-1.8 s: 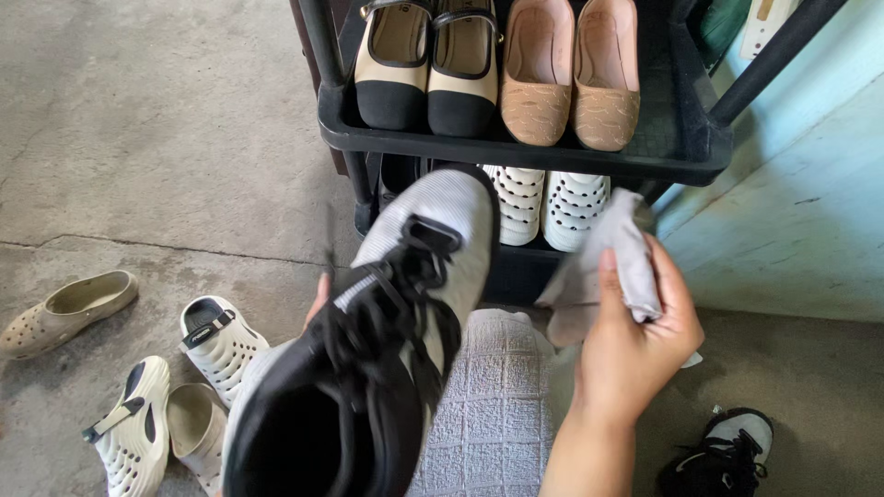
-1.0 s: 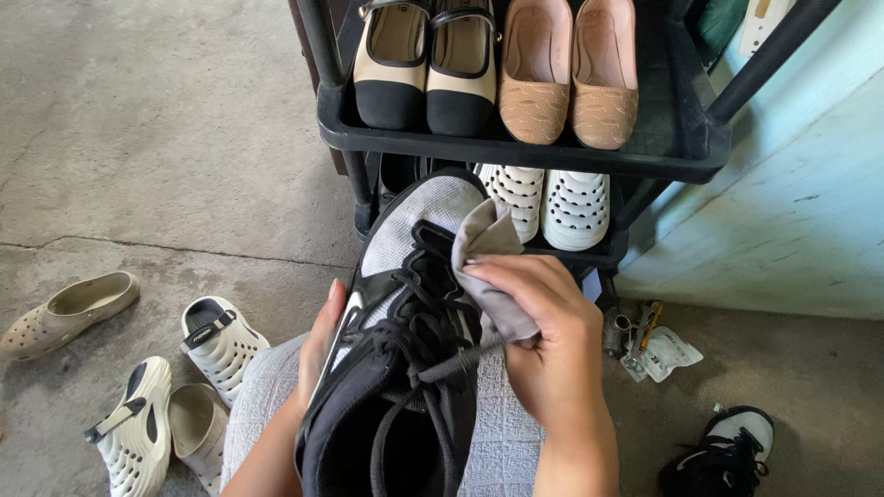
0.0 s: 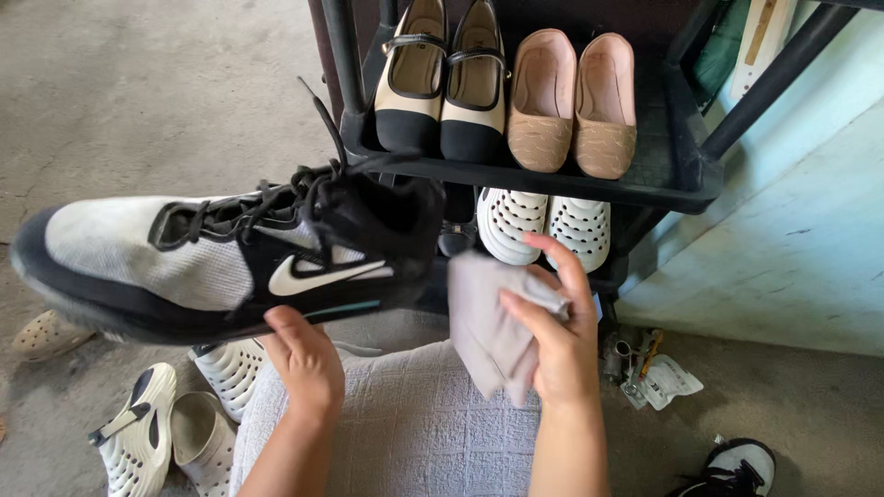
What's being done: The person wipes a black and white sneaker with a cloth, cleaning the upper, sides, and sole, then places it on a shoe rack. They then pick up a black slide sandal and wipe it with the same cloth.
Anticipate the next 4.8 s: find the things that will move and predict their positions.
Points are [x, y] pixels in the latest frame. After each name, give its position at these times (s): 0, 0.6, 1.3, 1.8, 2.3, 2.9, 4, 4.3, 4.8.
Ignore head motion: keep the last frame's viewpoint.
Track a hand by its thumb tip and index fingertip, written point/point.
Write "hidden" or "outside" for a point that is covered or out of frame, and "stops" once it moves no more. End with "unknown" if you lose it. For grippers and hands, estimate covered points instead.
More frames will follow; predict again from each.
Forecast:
black and white sneaker: [235, 260] [414, 300] [460, 276] outside outside outside hidden hidden hidden
black and white sneaker: [729, 474] [729, 474] [729, 474] [729, 474] [729, 474] [729, 474] [729, 474] outside outside
light gray cloth: [497, 324] [489, 363] [520, 358] [537, 316] [536, 329] [539, 326] outside outside outside
left hand: [284, 307]/[295, 285] [378, 353]/[358, 294] [365, 354]/[356, 309] outside outside outside [580, 391]/[610, 363] [618, 429]/[658, 400] [600, 419]/[626, 388]
right hand: [505, 300]/[526, 236] [497, 343]/[510, 264] [553, 349]/[570, 270] [576, 308]/[587, 249] [563, 317]/[564, 266] [567, 308]/[573, 264] outside outside outside/[707, 493]

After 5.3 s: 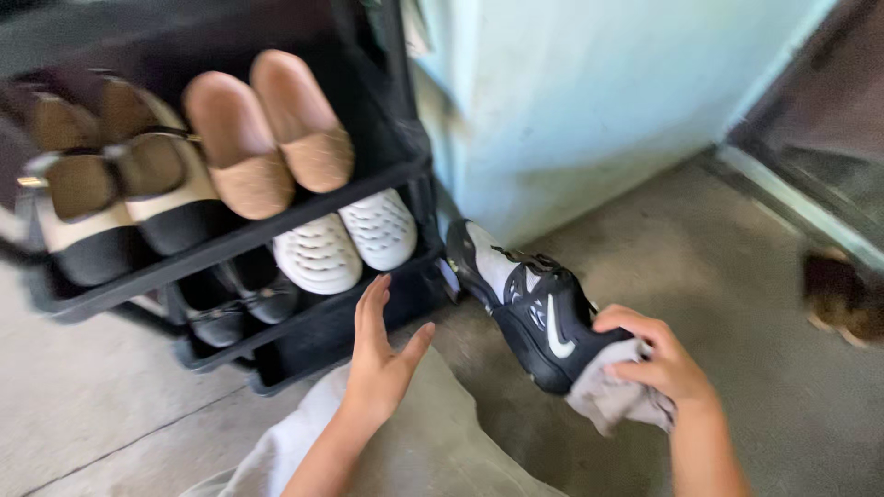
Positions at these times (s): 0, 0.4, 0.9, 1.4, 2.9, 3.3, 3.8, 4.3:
black and white sneaker: [532, 306] [387, 355] [239, 307] [160, 334] [289, 370] [309, 416] [293, 408] [269, 349]
light gray cloth: [615, 389] [585, 384] [426, 279] [138, 303] [262, 277] [210, 301] [272, 349] [277, 418]
left hand: [431, 332]/[388, 277] [335, 362]/[336, 287] [284, 319]/[171, 302] [275, 327]/[149, 310] [251, 328]/[237, 297] [172, 333]/[259, 287] [227, 305]/[287, 301] [232, 308]/[284, 291]
right hand: [614, 373]/[601, 337] [590, 379]/[557, 340] [410, 250]/[423, 190] [168, 329]/[103, 309] [272, 274]/[264, 241] [252, 355]/[177, 342] [297, 405]/[246, 423] [299, 478]/outside

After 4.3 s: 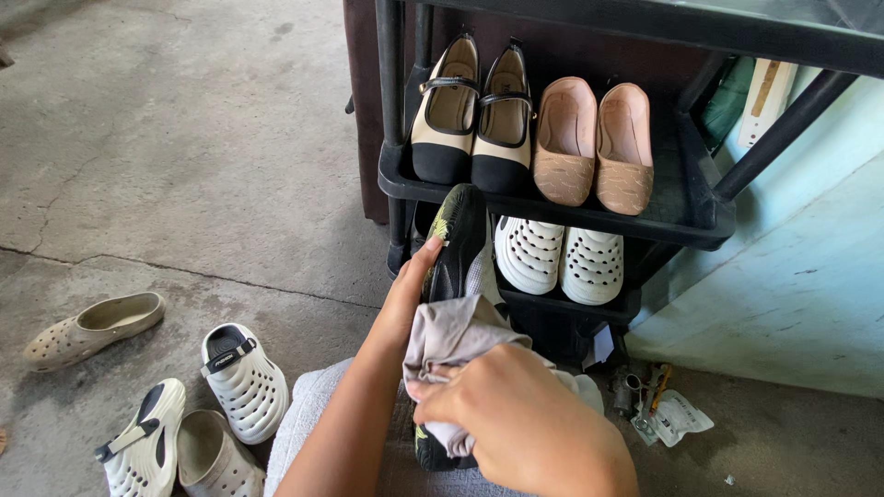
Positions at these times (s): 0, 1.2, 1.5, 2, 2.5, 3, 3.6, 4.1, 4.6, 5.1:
black and white sneaker: [456, 290] [440, 340] [464, 376] [459, 361] [458, 350] [369, 340] [345, 320] [331, 284] [313, 260] [341, 283]
light gray cloth: [456, 352] [684, 252] [506, 228] [534, 239] [516, 233] [419, 253] [431, 297] [475, 328] [465, 301] [466, 254]
left hand: [432, 240]/[465, 247] [383, 318]/[441, 260] [444, 349]/[483, 271] [418, 348]/[457, 265] [448, 313]/[449, 261] [293, 273]/[322, 270] [252, 262]/[286, 250] [237, 271]/[266, 237] [218, 267]/[238, 236] [255, 265]/[278, 225]
right hand: [457, 413]/[417, 419] [698, 263]/[741, 237] [521, 296]/[508, 284] [536, 253]/[538, 219] [504, 257]/[509, 217] [433, 299]/[409, 262] [447, 328]/[416, 302] [455, 316]/[438, 276] [472, 275]/[458, 240] [479, 244]/[483, 216]

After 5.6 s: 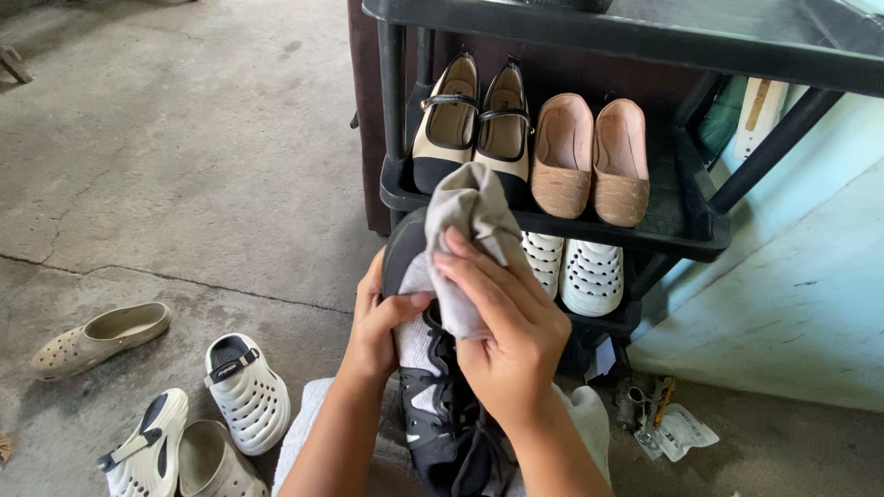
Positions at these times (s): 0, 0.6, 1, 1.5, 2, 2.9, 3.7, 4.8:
black and white sneaker: [439, 366] [436, 371] [447, 298] [446, 325] [454, 353] [445, 385] [479, 297] [452, 381]
light gray cloth: [470, 237] [431, 274] [434, 318] [432, 372] [606, 249] [480, 233] [438, 323] [473, 241]
left hand: [412, 304]/[423, 237] [374, 266]/[399, 234] [392, 257]/[420, 243] [413, 273]/[430, 245] [424, 282]/[439, 245] [405, 282]/[440, 258] [303, 258]/[434, 224] [451, 302]/[444, 236]
right hand: [457, 280]/[450, 249] [433, 339]/[390, 323] [436, 384]/[396, 376] [475, 406]/[437, 378] [602, 246]/[632, 220] [436, 290]/[404, 270] [413, 405]/[379, 399] [469, 277]/[463, 229]

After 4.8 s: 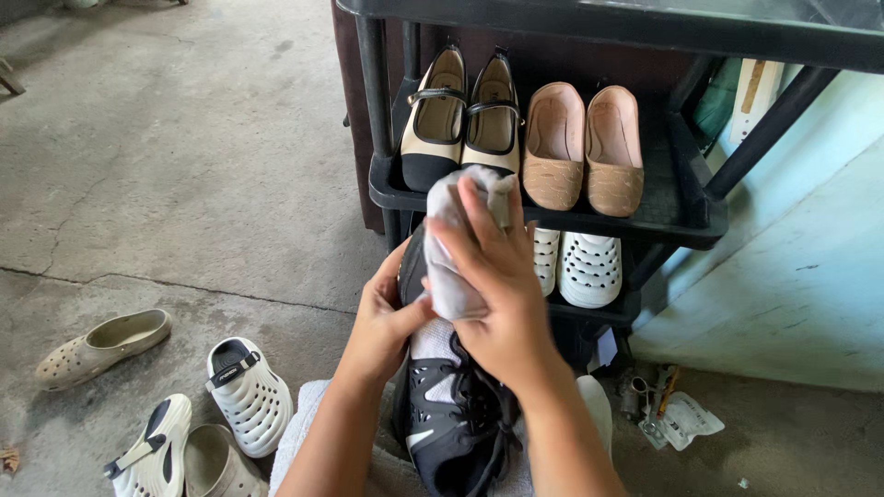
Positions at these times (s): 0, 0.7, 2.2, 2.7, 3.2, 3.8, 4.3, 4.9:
black and white sneaker: [449, 380] [430, 350] [370, 358] [426, 373] [411, 425] [408, 445] [434, 299] [422, 339]
light gray cloth: [463, 237] [461, 251] [498, 369] [464, 276] [432, 259] [405, 280] [384, 335] [473, 340]
left hand: [444, 300]/[436, 233] [388, 297]/[394, 228] [293, 306]/[333, 266] [373, 335]/[412, 240] [359, 313]/[402, 246] [303, 266]/[392, 252] [293, 267]/[385, 255] [311, 273]/[401, 246]
right hand: [461, 275]/[451, 226] [443, 274]/[455, 207] [509, 373]/[462, 313] [460, 312]/[449, 238] [404, 330]/[371, 269] [366, 352]/[333, 323] [378, 411]/[318, 395] [535, 318]/[507, 265]

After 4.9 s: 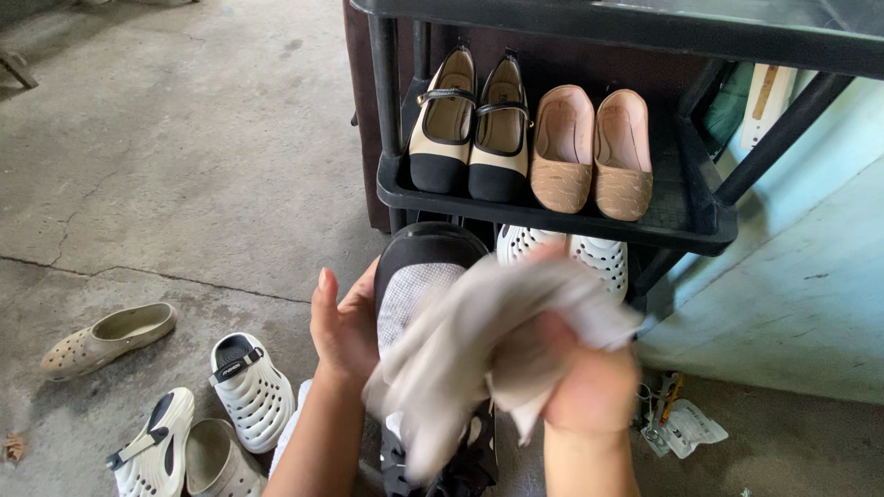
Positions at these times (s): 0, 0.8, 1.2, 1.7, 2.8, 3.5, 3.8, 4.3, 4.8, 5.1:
black and white sneaker: [428, 338] [427, 364] [407, 345] [399, 339] [418, 402] [421, 359] [419, 352] [410, 343] [411, 342] [425, 405]
light gray cloth: [483, 338] [444, 245] [432, 261] [453, 301] [389, 247] [431, 245] [445, 256] [453, 290] [491, 316] [426, 251]
left hand: [320, 268]/[409, 245] [396, 295]/[406, 239] [356, 267]/[369, 237] [343, 261]/[349, 234] [376, 287]/[385, 248] [398, 312]/[397, 242] [383, 298]/[387, 240] [368, 281]/[376, 238] [366, 278]/[379, 237] [345, 264]/[387, 237]
right hand: [546, 318]/[520, 265] [456, 280]/[434, 212] [439, 302]/[425, 225] [456, 323]/[432, 273] [372, 316]/[348, 270] [441, 279]/[432, 213] [452, 287]/[452, 221] [453, 311]/[454, 270] [504, 313]/[488, 263] [410, 315]/[401, 264]

